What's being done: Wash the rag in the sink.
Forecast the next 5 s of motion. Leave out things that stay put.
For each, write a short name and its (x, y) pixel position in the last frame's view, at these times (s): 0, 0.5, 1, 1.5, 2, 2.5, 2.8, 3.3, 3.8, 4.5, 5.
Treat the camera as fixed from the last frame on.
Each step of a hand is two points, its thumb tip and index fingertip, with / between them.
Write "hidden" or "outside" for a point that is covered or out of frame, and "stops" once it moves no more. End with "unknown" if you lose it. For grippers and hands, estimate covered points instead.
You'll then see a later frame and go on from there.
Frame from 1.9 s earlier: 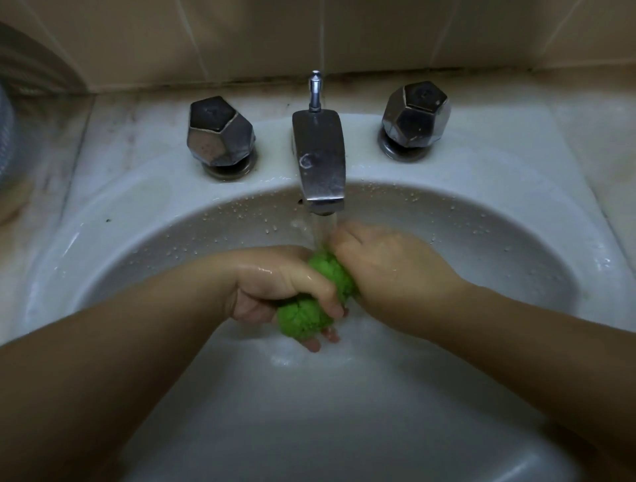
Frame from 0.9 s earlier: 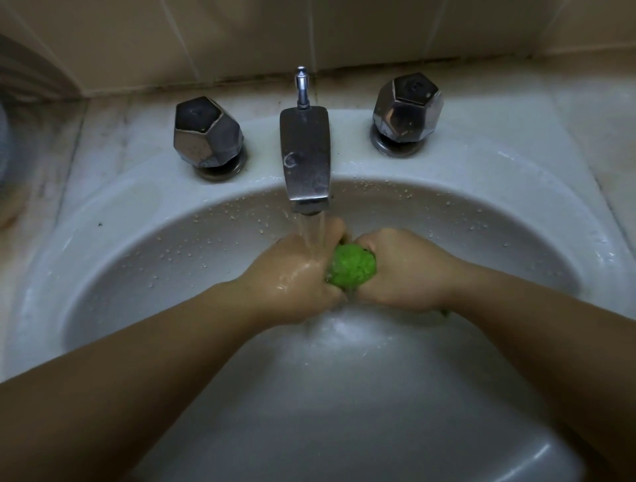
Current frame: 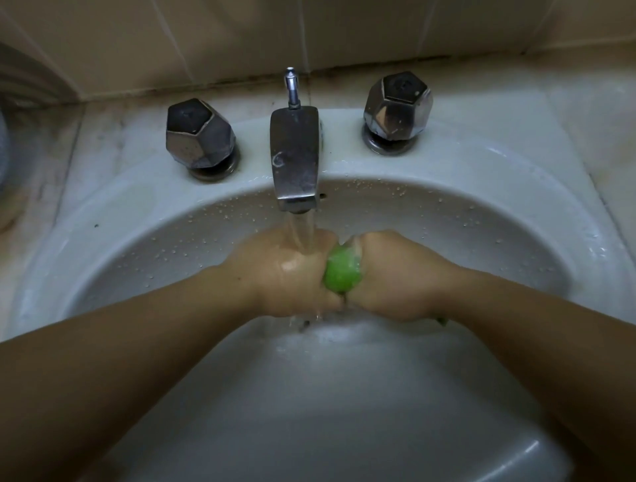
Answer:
green rag: (343, 269) (317, 271) (272, 284) (280, 285) (267, 270) (288, 301) (285, 290) (266, 284) (283, 258) (270, 268) (281, 269)
left hand: (356, 297)/(325, 284) (305, 294)/(305, 276) (288, 317)/(288, 298) (266, 279)/(273, 259) (295, 286)/(275, 267) (312, 322)/(296, 305) (282, 303)/(273, 280) (270, 232)/(277, 254) (301, 252)/(302, 245) (272, 249)/(274, 276) (280, 254)/(278, 279)
right hand: (346, 290)/(351, 287) (347, 285)/(342, 261) (283, 289)/(267, 252) (312, 322)/(308, 319) (277, 229)/(283, 222) (287, 222)/(302, 242) (302, 243)/(294, 247) (263, 235)/(288, 262) (280, 246)/(292, 225) (289, 248)/(283, 241) (312, 239)/(303, 236)

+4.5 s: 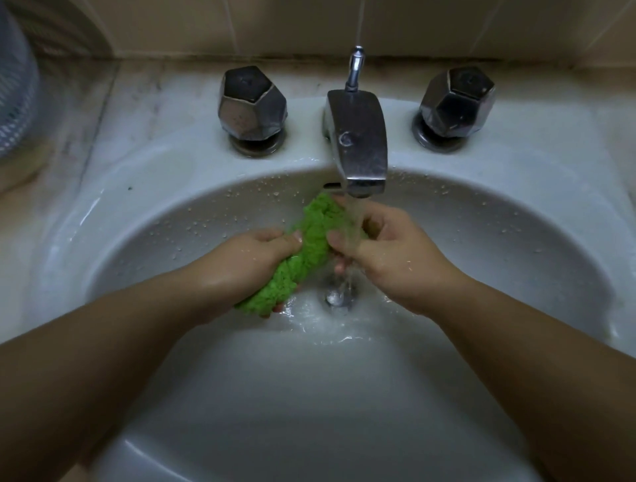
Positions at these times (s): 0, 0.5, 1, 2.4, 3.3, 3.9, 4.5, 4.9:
green rag: (303, 253) (312, 256) (339, 264) (318, 274) (337, 258) (366, 291) (338, 287) (340, 263)
left hand: (306, 234)/(304, 262) (315, 241)/(307, 266) (334, 278)/(330, 270) (329, 278)/(313, 277) (316, 285)/(314, 250) (364, 204)/(361, 219) (307, 216)/(313, 227) (331, 210)/(314, 232)
right hand: (325, 234)/(322, 227) (347, 229)/(339, 225) (378, 182)/(379, 228) (310, 230)/(322, 211) (346, 208)/(335, 231) (359, 186)/(322, 230) (342, 189)/(337, 230) (345, 211)/(348, 222)

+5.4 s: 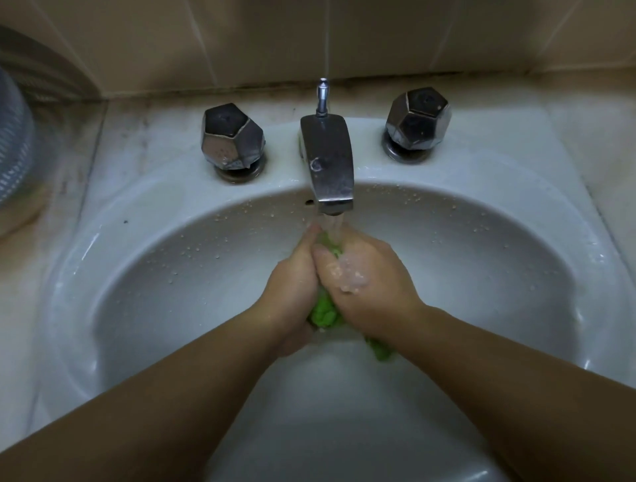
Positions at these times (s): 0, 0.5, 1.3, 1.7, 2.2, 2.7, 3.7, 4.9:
green rag: (328, 300) (340, 303) (316, 287) (326, 270) (324, 285) (322, 286) (329, 267) (304, 287)
left hand: (323, 225)/(355, 250) (322, 239)/(331, 254) (333, 225)/(333, 248) (338, 284)/(335, 265) (343, 243)/(334, 226) (316, 232)/(321, 270) (352, 239)/(324, 221) (325, 316)/(335, 293)
right hand: (319, 240)/(319, 251) (348, 226)/(342, 245) (317, 255)/(320, 247) (342, 219)/(348, 242) (329, 222)/(329, 209) (319, 222)/(322, 250) (317, 266)/(316, 265) (329, 309)/(291, 227)

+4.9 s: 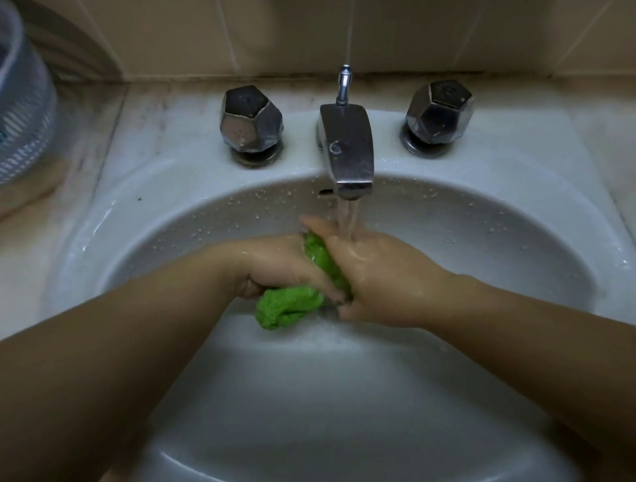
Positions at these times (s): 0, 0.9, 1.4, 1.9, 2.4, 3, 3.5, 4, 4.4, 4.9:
green rag: (313, 278) (317, 280) (314, 281) (333, 261) (345, 259) (368, 256) (391, 244) (375, 247) (343, 256) (338, 247)
left hand: (332, 308)/(343, 287) (330, 307)/(325, 291) (339, 312)/(353, 299) (355, 287)/(357, 273) (348, 300)/(344, 285) (373, 278)/(354, 270) (370, 256)/(375, 243) (359, 243)/(350, 262) (336, 208)/(358, 230) (326, 223)/(336, 240)
right hand: (337, 303)/(304, 216) (335, 293)/(325, 258) (310, 232)/(316, 227) (339, 222)/(337, 255) (354, 219)/(346, 210) (374, 219)/(370, 244) (407, 205)/(389, 227) (384, 189)/(366, 219) (357, 215)/(343, 230) (342, 206)/(335, 251)

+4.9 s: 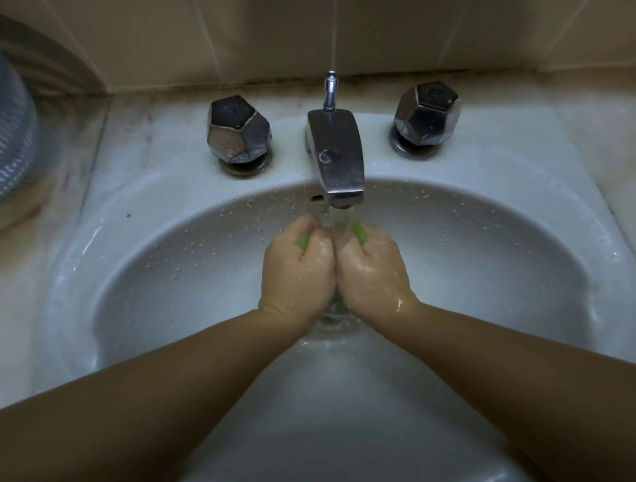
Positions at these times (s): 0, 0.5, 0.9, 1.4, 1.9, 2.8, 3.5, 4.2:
green rag: (333, 253) (328, 278) (346, 284) (346, 276) (350, 302) (280, 348) (317, 341) (314, 339)
left hand: (320, 229)/(331, 246) (311, 236)/(319, 242) (329, 246)/(338, 255) (315, 238)/(329, 244) (334, 269)/(331, 252) (367, 412)/(356, 369) (269, 343)/(280, 337) (289, 394)/(282, 388)
right hand: (335, 212)/(330, 257) (326, 239)/(319, 235) (348, 218)/(346, 248) (391, 121)/(412, 107) (412, 105)/(427, 88) (329, 295)/(326, 241) (318, 382)/(326, 372) (371, 355)/(340, 271)

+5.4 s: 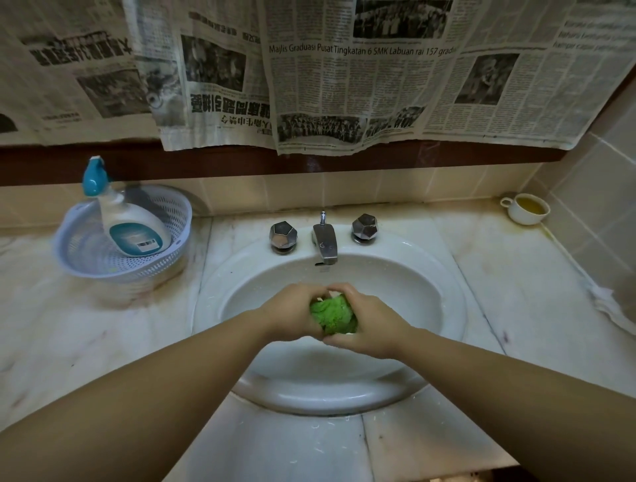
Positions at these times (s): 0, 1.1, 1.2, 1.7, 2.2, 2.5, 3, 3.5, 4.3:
green rag: (333, 314) (322, 309) (321, 307) (316, 288) (315, 282) (311, 284) (310, 294) (312, 294) (307, 300)
left hand: (324, 335)/(328, 307) (309, 314)/(281, 326) (305, 316)/(285, 326) (321, 298)/(313, 277) (320, 291)/(313, 271) (316, 293)/(310, 274) (317, 304)/(317, 289) (327, 309)/(314, 268) (315, 299)/(313, 286)
right hand: (324, 339)/(326, 295) (339, 304)/(342, 298) (339, 307)/(342, 298) (357, 236)/(376, 238) (354, 230)/(365, 227) (359, 234)/(360, 220) (326, 279)/(332, 273) (315, 263)/(321, 282) (321, 270)/(322, 292)

